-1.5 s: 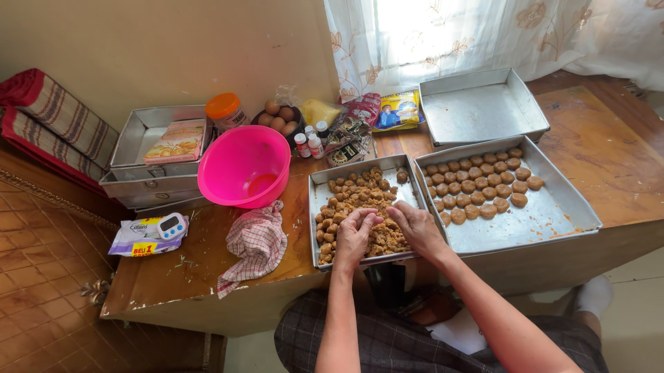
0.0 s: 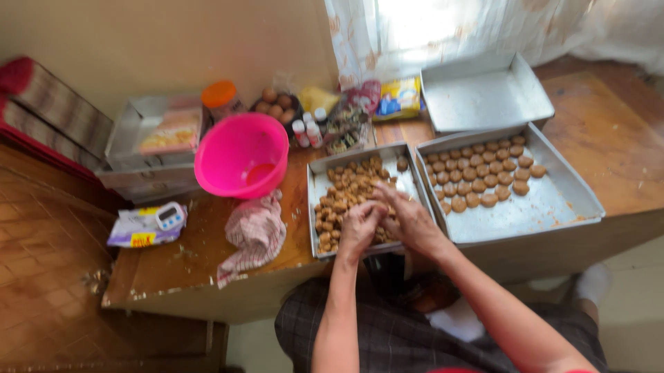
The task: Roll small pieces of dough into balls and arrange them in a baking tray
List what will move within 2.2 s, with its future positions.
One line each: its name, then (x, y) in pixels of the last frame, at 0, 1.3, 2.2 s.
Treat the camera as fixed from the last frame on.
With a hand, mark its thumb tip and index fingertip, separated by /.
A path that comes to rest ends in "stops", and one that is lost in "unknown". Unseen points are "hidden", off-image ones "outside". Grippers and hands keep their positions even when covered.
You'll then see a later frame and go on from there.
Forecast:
right hand: (381, 219)/(374, 184) (379, 214)/(379, 200) (380, 215)/(378, 202)

